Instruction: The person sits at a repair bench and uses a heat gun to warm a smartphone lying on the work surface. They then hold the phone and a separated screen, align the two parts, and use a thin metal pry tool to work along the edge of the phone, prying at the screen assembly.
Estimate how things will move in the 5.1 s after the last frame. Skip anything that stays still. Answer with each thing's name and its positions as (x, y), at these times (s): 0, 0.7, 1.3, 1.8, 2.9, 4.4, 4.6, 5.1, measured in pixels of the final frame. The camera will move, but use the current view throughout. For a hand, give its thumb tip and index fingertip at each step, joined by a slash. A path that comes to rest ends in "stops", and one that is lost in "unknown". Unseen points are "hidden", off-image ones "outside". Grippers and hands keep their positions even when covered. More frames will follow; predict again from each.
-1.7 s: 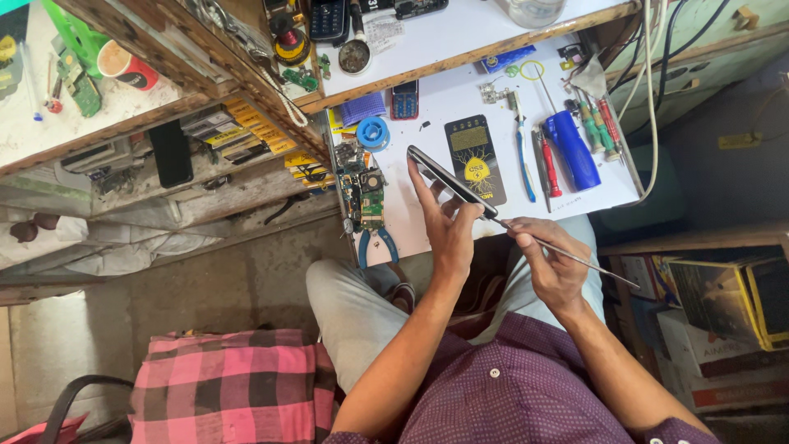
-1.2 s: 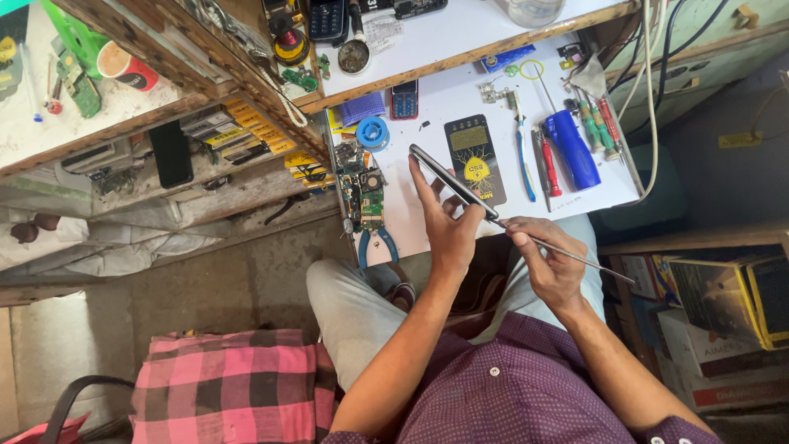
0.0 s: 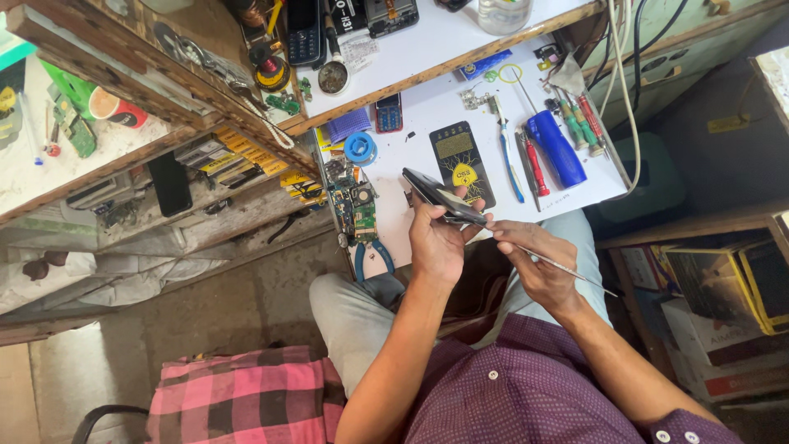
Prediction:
black smartphone: (444, 199) (446, 199) (441, 196) (441, 196) (444, 197) (451, 190) (452, 189) (458, 184)
thin metal pry tool: (551, 261) (555, 265) (558, 254) (555, 249) (533, 238) (558, 228) (538, 213) (531, 183)
left hand: (440, 210)/(433, 179) (429, 209)/(454, 183) (445, 205)/(413, 179) (452, 205)/(405, 189) (463, 208)/(406, 184) (477, 218)/(409, 175) (485, 216)/(418, 173) (491, 216)/(423, 165)
right hand: (500, 242)/(499, 234) (503, 245)/(502, 238) (510, 236)/(504, 228) (511, 235)/(502, 227) (494, 229)/(495, 226) (504, 214)/(498, 206) (485, 197)/(481, 189) (480, 171)/(477, 160)

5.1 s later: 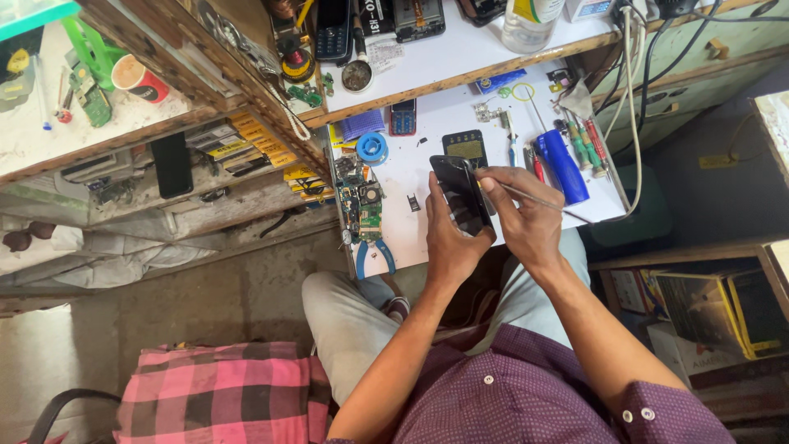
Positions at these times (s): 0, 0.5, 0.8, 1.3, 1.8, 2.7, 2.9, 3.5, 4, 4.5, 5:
thin metal pry tool: (534, 199) (553, 179) (550, 182) (547, 188) (550, 188) (560, 191) (555, 200) (559, 200) (572, 191) (575, 198) (568, 217)
left hand: (490, 228)/(428, 173) (478, 227)/(428, 163) (469, 224)/(429, 159) (461, 225)/(434, 159) (465, 230)/(457, 164) (492, 211)/(463, 158) (491, 200)/(447, 152) (481, 203)/(452, 154) (487, 216)/(457, 162) stops
right hand: (485, 182)/(483, 172) (498, 171)/(494, 164) (495, 176)/(490, 171) (492, 178)/(488, 174) (498, 175)/(495, 169) (518, 171)/(510, 166) (510, 180)/(503, 174) (509, 185)/(501, 181) (519, 184)/(514, 183) (520, 190)/(516, 189) (515, 196)/(511, 192)

